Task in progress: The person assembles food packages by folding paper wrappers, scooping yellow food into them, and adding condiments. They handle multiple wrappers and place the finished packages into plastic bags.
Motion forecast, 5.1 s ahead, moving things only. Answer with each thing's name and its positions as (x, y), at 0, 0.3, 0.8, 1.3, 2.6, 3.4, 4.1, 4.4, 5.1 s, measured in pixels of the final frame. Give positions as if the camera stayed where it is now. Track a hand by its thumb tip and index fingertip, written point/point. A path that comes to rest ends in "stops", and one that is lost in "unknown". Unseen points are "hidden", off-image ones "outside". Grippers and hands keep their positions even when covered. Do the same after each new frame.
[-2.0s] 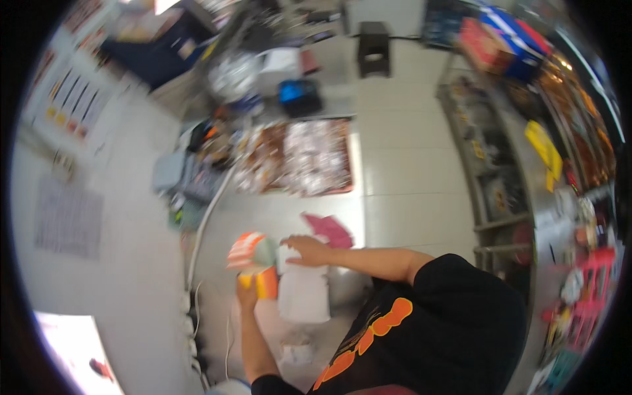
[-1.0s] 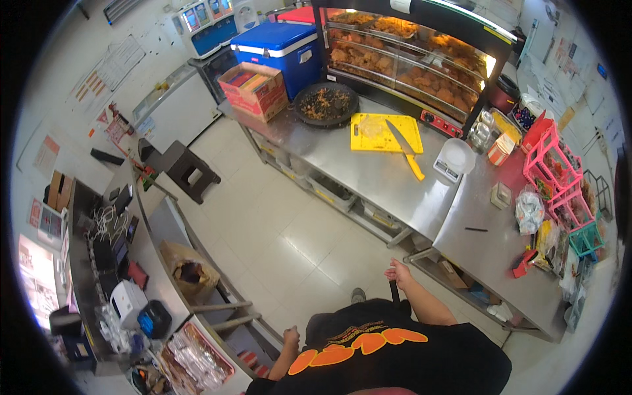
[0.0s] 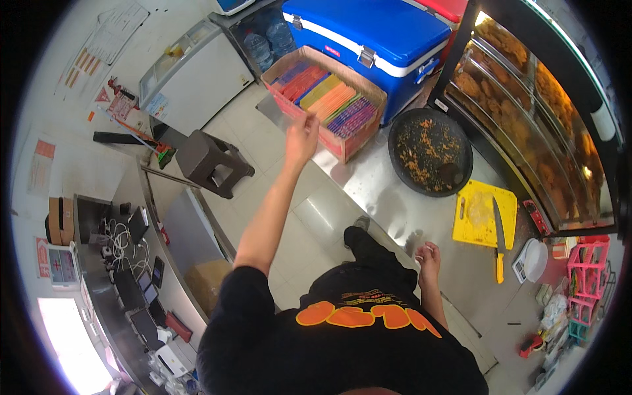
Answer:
yellow and white paper food box: hidden hidden hidden hidden hidden hidden (306, 58) (342, 55) (333, 71)
left hand: (317, 120)/(314, 116) (317, 96)/(318, 95) (326, 106)/(325, 94) (329, 112)/(326, 100) (315, 81)/(322, 91) (329, 100)/(327, 100) (279, 42)/(288, 40) (312, 41)/(321, 35) (314, 55)/(317, 46)
right hand: (427, 245)/(423, 246) (442, 172)/(441, 169) (340, 98)/(350, 85) (346, 106)/(359, 96) (330, 74)/(340, 82) (333, 90)/(345, 89) (325, 81)/(341, 74) (356, 73)/(377, 67) (346, 83)/(366, 75)

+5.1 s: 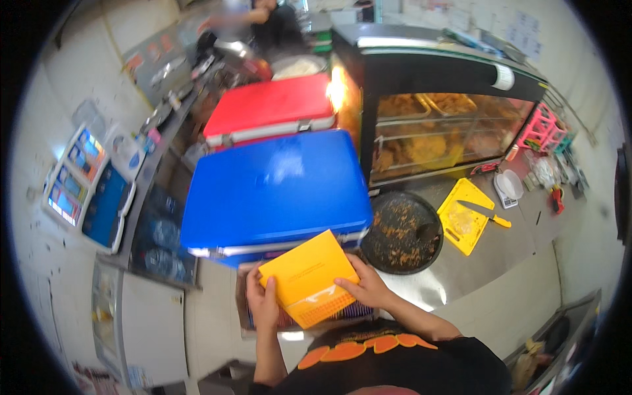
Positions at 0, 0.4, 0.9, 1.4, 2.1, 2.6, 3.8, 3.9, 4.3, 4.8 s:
yellow and white paper food box: (308, 278) (312, 291) (314, 283) (322, 277) (313, 262) (308, 279) (463, 248) (463, 243) stops
left hand: (271, 277)/(260, 263) (277, 280)/(274, 275) (281, 274)/(278, 267) (294, 281)/(280, 265) (281, 284)/(274, 277) (342, 296)/(322, 262) (450, 252)/(436, 247) (451, 248)/(439, 251) (448, 248)/(439, 231) (448, 249)/(443, 237)
right hand: (337, 280)/(337, 255) (337, 287)/(340, 270) (343, 284)/(344, 269) (355, 276)/(354, 269) (325, 271)/(353, 230) (344, 291)/(362, 271) (490, 246)/(489, 233) (488, 242)/(488, 229) (479, 238)/(480, 234) (479, 242)/(475, 242)

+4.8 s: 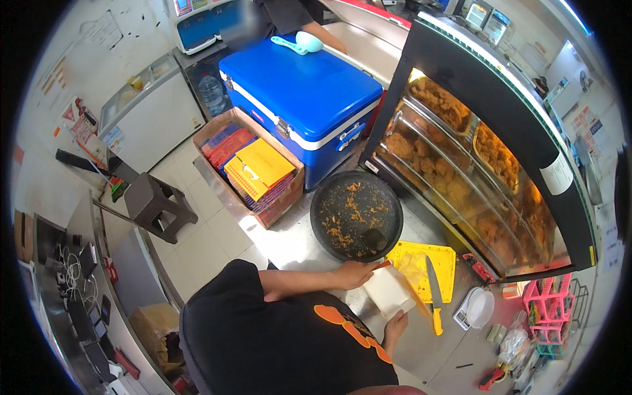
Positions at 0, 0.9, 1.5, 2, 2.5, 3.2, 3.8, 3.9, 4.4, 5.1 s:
yellow and white paper food box: (395, 291) (424, 338) (424, 338) (424, 338) (424, 338) (424, 338) (424, 338) (424, 338) (411, 337) (398, 349)
yellow and white paper food box: (260, 167) (257, 164) (251, 158) (238, 141) (342, 228) (385, 254) (369, 291) (356, 283) (373, 308) (373, 309)
left hand: (372, 275)/(380, 263) (266, 170)/(236, 157) (273, 162)/(244, 146) (225, 140)/(225, 134) (307, 187)/(314, 192) (373, 245)/(385, 227) (352, 264)/(358, 255) (352, 262)/(356, 255) (366, 289)/(361, 285) (365, 292)/(368, 281)
right hand: (400, 309)/(399, 307) (426, 354)/(428, 360) (446, 361)/(446, 366) (460, 344)/(462, 345) (348, 262)/(347, 243) (372, 296)/(377, 279) (401, 308)/(401, 303) (412, 315)/(418, 318) (396, 328)/(394, 328) (382, 322)/(383, 328)

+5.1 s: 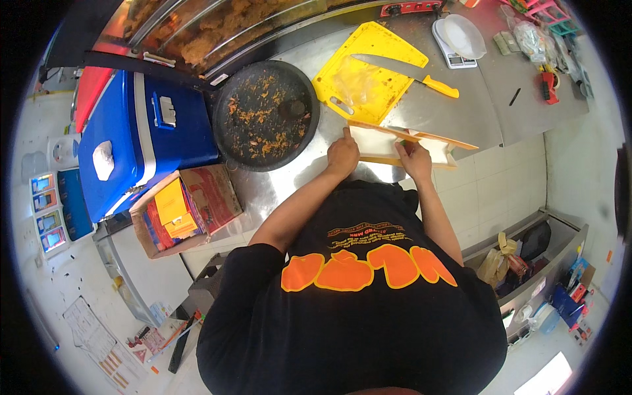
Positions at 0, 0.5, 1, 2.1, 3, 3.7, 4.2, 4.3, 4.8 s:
yellow and white paper food box: (440, 149) (458, 130) (497, 109) (496, 119) (507, 136) (507, 136) (502, 119) (501, 118) (499, 111)
yellow and white paper food box: (378, 143) (401, 132) (448, 95) (449, 127) (455, 136) (455, 136) (443, 127) (443, 127) (453, 113)
yellow and white paper food box: (175, 208) (175, 208) (175, 208) (143, 223) (264, 133) (341, 175) (381, 147) (390, 142) (408, 123)
left hand: (353, 143)/(344, 132) (373, 147)/(365, 129) (337, 142)/(331, 124) (150, 239)/(146, 239) (274, 140)/(235, 136) (302, 164)/(298, 164) (351, 155)/(344, 157) (362, 147)/(356, 150) (382, 134)/(373, 134)
right hand: (398, 145)/(408, 146) (420, 135)/(429, 128) (468, 107)/(471, 99) (485, 130)/(492, 136) (309, 183)/(290, 162) (374, 168)/(377, 154) (469, 128)/(484, 124) (462, 125)/(474, 116) (472, 111)/(474, 108)

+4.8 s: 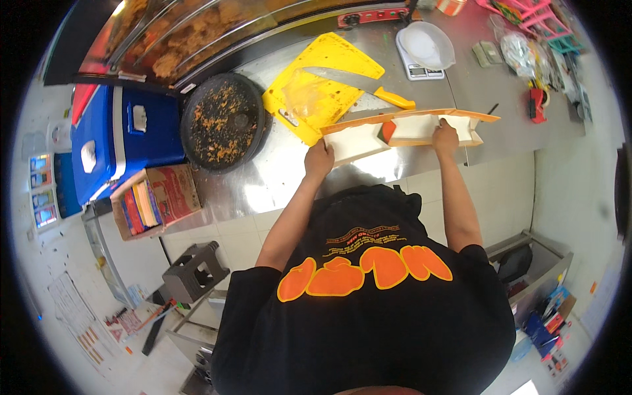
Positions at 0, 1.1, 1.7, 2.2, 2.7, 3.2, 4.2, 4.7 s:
yellow and white paper food box: (464, 127) (464, 119) (476, 127) (474, 122) (468, 110) (464, 118) (459, 121) (459, 121)
yellow and white paper food box: (354, 137) (364, 145) stops
white wrapped rice ball: (88, 156) (93, 151) (406, 171) (472, 131) (460, 110) (455, 126) hidden hidden
blue cooler lid: (91, 146) (91, 146) (91, 146) (91, 146) (91, 146) (91, 146) (95, 151) (82, 161)
left hand: (330, 147)/(323, 147) (100, 146)/(85, 149) (392, 189)/(405, 153) (453, 121)/(451, 113) (447, 107)/(445, 106) (448, 107)/(446, 105) (116, 181)/(111, 189) (94, 153)/(79, 180)
right hand: (435, 127)/(440, 124) (432, 122)/(448, 122) (404, 168)/(413, 158) (481, 134)/(478, 129) (457, 113)/(466, 107) (461, 122)/(469, 123) (381, 57)/(382, 57) (163, 139)/(162, 136)

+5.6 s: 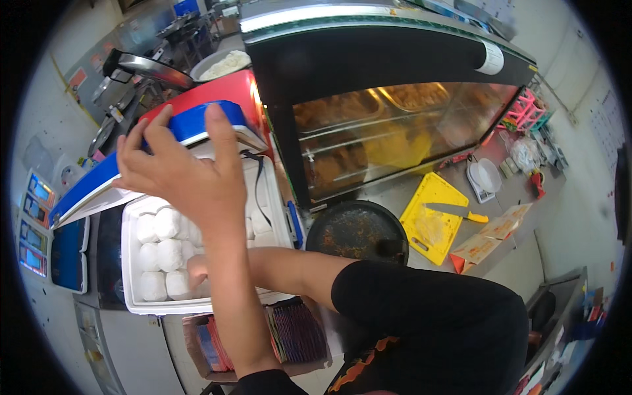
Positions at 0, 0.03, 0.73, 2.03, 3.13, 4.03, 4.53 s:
white wrapped rice ball: hidden hidden hidden (470, 280) (457, 253) (450, 255) (451, 256)
blue cooler lid: (148, 153) (151, 153) (143, 164) (183, 240) stops
left hand: (220, 109)/(175, 107) (215, 110)/(171, 109) (203, 122)/(159, 123) (427, 275)/(415, 270) (441, 259)/(435, 257) stops
right hand: (236, 270)/(233, 253) (234, 271)/(231, 254) (232, 285)/(227, 265) (471, 281)/(467, 273) (460, 248)/(453, 250) (453, 256)/(452, 247) (448, 265)/(458, 247)

